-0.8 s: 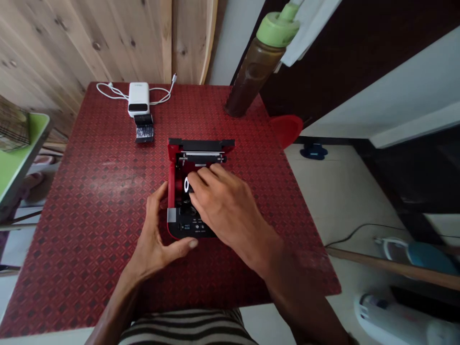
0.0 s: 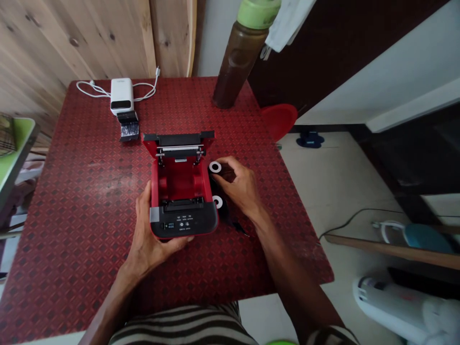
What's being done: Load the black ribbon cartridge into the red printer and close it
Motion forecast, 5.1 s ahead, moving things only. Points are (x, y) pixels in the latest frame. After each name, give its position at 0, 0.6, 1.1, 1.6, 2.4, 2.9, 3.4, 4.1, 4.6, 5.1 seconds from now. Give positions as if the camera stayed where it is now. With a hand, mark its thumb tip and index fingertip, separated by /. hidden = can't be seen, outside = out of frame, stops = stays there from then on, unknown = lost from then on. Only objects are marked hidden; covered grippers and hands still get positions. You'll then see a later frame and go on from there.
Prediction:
black ribbon roll with white core: (218, 205) (218, 205) (219, 200) (218, 199) (239, 207) (176, 184) (179, 188) (175, 185) stops
left hand: (192, 231)/(152, 179) (194, 231)/(153, 180) (193, 230)/(154, 182) (193, 230)/(155, 183) (192, 230)/(153, 183) (193, 229)/(152, 183) (192, 230)/(153, 183) (151, 208)/(135, 168) (150, 171)/(151, 175) (161, 196)/(154, 176)
right hand: (211, 175)/(213, 168) (231, 191)/(223, 184) (219, 205)/(212, 188) (213, 204)/(222, 188) (243, 212)/(233, 199) (187, 187)/(177, 193) (186, 180)/(177, 186) (188, 190)/(182, 205) (199, 213)/(186, 213) (197, 210)/(185, 214)

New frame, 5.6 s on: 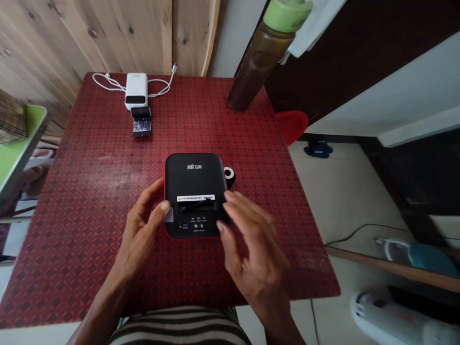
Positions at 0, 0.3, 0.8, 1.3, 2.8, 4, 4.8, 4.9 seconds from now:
black ribbon roll with white core: (229, 177) (229, 177) (229, 177) (229, 177) (229, 177) (229, 177) (245, 184) (203, 188)
black ribbon roll with white core: (188, 184) (188, 184) (188, 184) (188, 184) (280, 205) (231, 213) stops
left hand: (169, 198)/(167, 180) (174, 207)/(168, 181) (169, 209)/(167, 184) (170, 207)/(167, 182) (169, 210)/(165, 183) (165, 210)/(163, 185) (169, 210)/(166, 184) (169, 211)/(166, 186)
right hand: (222, 221)/(218, 203) (225, 229)/(235, 206) (222, 230)/(234, 206) (221, 230)/(237, 207) (263, 209)/(273, 190) (243, 187)/(238, 176) (237, 193)/(231, 172) (209, 192)/(198, 188)

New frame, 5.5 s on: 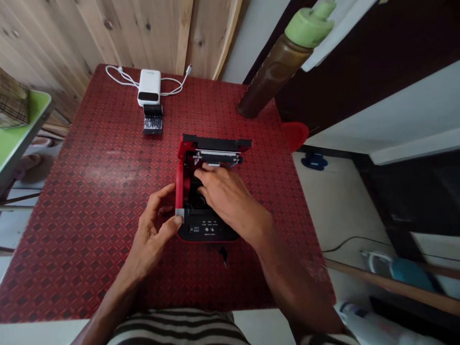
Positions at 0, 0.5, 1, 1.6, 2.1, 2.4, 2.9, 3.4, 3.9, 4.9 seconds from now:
black ribbon roll with white core: (199, 188) (202, 187) (208, 191) hidden hidden hidden hidden hidden hidden (198, 188)
right hand: (205, 181)/(194, 185) (213, 198)/(193, 200) (228, 209)/(217, 212) (225, 220)/(215, 218) (223, 219)/(216, 219) (223, 218)/(213, 217) (239, 231)/(249, 212) (224, 238)/(246, 214) (225, 237)/(243, 216) (204, 187)/(191, 186)

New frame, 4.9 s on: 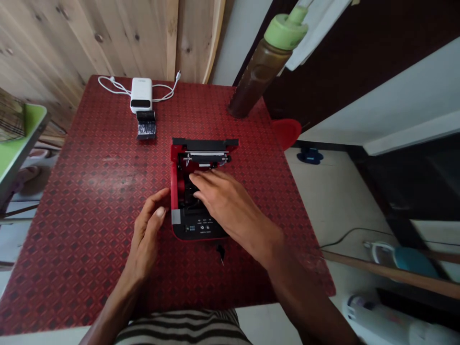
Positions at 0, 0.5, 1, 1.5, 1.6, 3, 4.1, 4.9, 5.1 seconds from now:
black ribbon roll with white core: (193, 189) (191, 184) (272, 165) (232, 174) (232, 175) (230, 169) stops
black ribbon roll with white core: (235, 214) (235, 214) (235, 214) (235, 214) (235, 214) (264, 221) (193, 190) (199, 189) (199, 189)
left hand: (163, 204)/(171, 190) (161, 202)/(170, 193) (165, 202)/(171, 193) (166, 200)/(171, 192) (167, 200)/(171, 192) (168, 202)/(171, 194) (167, 202)/(173, 195) (157, 189)/(163, 182) (163, 152)/(163, 137)
right hand: (198, 188)/(186, 188) (196, 184)/(189, 185) (261, 167)/(270, 162) (218, 171)/(227, 171) (218, 173)/(226, 172) (248, 229)/(248, 211) (195, 180)/(188, 181) (204, 194)/(201, 208) (211, 197)/(211, 213)

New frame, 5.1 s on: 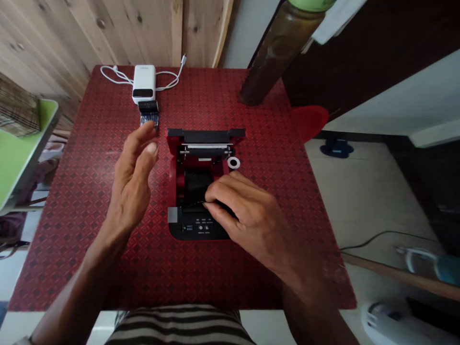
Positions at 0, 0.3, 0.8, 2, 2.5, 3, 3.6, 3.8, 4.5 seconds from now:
black ribbon roll with white core: (198, 185) (198, 185) (198, 185) (198, 185) (198, 185) (198, 185) (198, 185) (198, 185) (191, 179)
left hand: (155, 145)/(157, 128) (169, 149)/(178, 152) (178, 191)/(168, 166) (179, 219)/(171, 187) (175, 207)/(172, 188) (172, 205)/(170, 188) (174, 204)/(173, 186) (173, 205)/(173, 188) (158, 197)/(170, 191)
right hand: (210, 195)/(208, 213) (221, 214)/(207, 221) (219, 213)/(208, 219) (232, 232)/(237, 207) (230, 231)/(236, 207) (230, 231)/(236, 207) (233, 228)/(236, 206) (237, 209)/(225, 192) (197, 177)/(187, 177)

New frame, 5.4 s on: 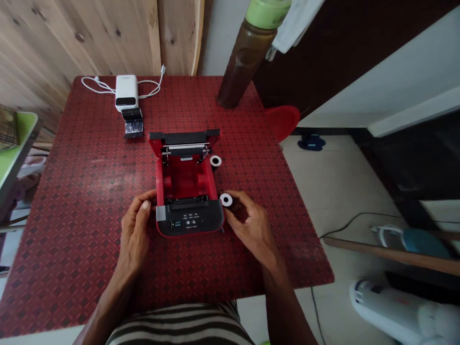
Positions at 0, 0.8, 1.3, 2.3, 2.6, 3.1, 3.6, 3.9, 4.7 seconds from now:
black ribbon roll with white core: (216, 164) (216, 163) (221, 210) (177, 188) (176, 182) (176, 183) (180, 185) (181, 183) (180, 187)
left hand: (149, 197)/(160, 193) (150, 198)/(160, 193) (150, 199)/(160, 195) (149, 201)/(158, 197) (150, 201)/(160, 196) (150, 201)/(160, 197) (151, 201)/(161, 197) (151, 201)/(161, 196) (138, 162)/(141, 144)
right hand: (223, 206)/(219, 198) (210, 169)/(211, 163) (238, 239)/(213, 207) (190, 192)/(179, 181) (188, 187)/(181, 185) (192, 185)/(179, 186) (190, 181)/(182, 184) (191, 180)/(176, 181) (196, 207)/(186, 211)

